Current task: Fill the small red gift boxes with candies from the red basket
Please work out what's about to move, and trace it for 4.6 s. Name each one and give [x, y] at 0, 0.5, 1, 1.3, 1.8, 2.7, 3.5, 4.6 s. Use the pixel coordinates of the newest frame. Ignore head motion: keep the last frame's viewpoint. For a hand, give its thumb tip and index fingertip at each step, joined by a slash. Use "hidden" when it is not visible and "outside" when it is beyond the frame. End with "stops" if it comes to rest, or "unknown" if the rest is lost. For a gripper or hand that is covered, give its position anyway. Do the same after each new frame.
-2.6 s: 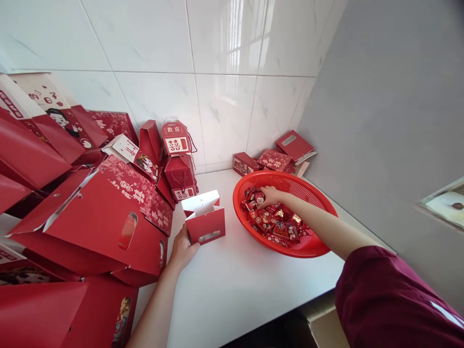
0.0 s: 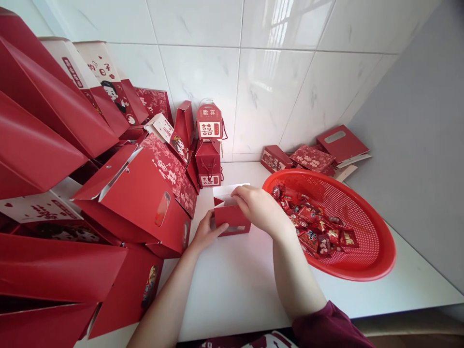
red gift box with window: [232, 216] [223, 222] [223, 226] [223, 227] [224, 226] [224, 233] [224, 220] [223, 222]
left hand: [227, 224]/[221, 209] [209, 220]/[211, 210] [210, 217]/[214, 214] [210, 218]/[214, 217] [216, 221]/[215, 215] [214, 220]/[214, 226] [205, 214]/[206, 207] [236, 235]/[219, 208]
right hand: [238, 195]/[235, 200] [238, 211]/[243, 191] [236, 218]/[230, 217] [237, 223]/[238, 206] [235, 224]/[227, 225] [235, 222]/[235, 221] [236, 220]/[234, 225] [235, 226]/[228, 223]

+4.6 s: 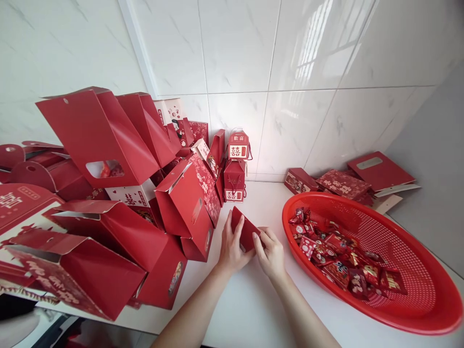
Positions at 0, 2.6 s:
red gift box with window: [245, 230] [12, 154]
left hand: [256, 245]/[243, 216] [75, 186]/outside
right hand: [256, 235]/[250, 232] [250, 244]/[247, 235]

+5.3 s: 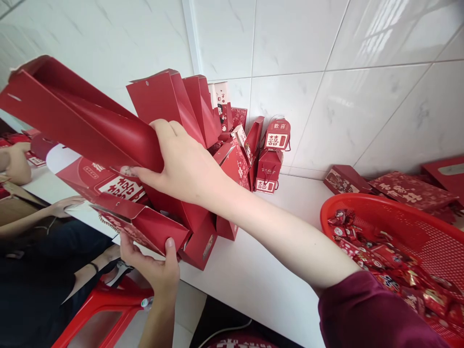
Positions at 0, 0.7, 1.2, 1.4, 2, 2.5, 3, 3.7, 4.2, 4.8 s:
red gift box with window: [83, 118] [116, 85] [90, 97] [111, 122] [126, 120] [123, 118] stops
red floral gift box: [149, 227] [150, 222] [152, 222] [151, 222] [149, 220] [156, 218] stops
left hand: [175, 237]/[122, 233] [175, 248]/[137, 231] [172, 247]/[129, 232] [171, 247]/[131, 230] [171, 245]/[132, 230] [167, 249]/[118, 242] [233, 267]/[245, 263] [282, 221]/[279, 207] [283, 218]/[279, 204] [284, 224]/[279, 209]
right hand: [132, 170]/[146, 131] [145, 125]/[171, 109] [128, 136]/[154, 112] [143, 139]/[160, 114] [149, 133]/[169, 108] [217, 129]/[220, 110] [293, 217]/[286, 209] outside [453, 234]/[456, 233] [314, 222]/[307, 214]

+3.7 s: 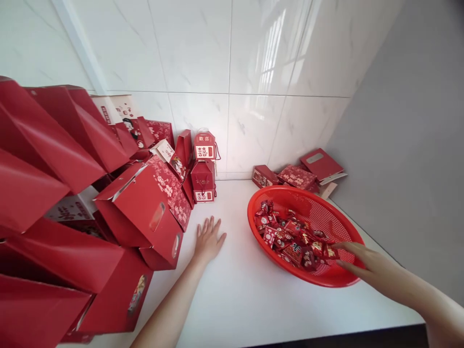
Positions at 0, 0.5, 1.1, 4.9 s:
left hand: [225, 235]/[221, 221] [225, 231]/[221, 218] [226, 238]/[221, 224] [208, 328]/[209, 331]
right hand: [338, 258]/[331, 246] [319, 208]/[321, 207] [232, 237]/[228, 229] [266, 267]/[254, 257]

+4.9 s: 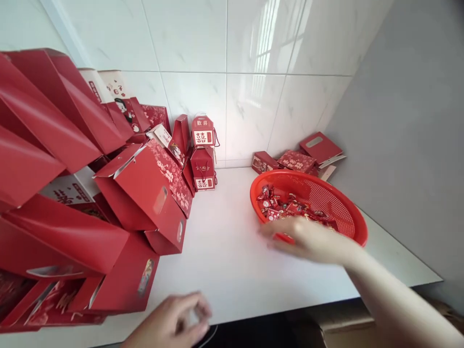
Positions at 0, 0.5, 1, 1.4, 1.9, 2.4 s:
flat red box with cartoon print: [265, 162] [246, 158] [230, 155] [224, 216] [230, 218] [231, 234]
left hand: [217, 299]/[217, 302] [233, 233]/[233, 217] [227, 222]/[210, 200] [227, 229]/[210, 203] [218, 225]/[218, 225] [196, 284]/[199, 274]

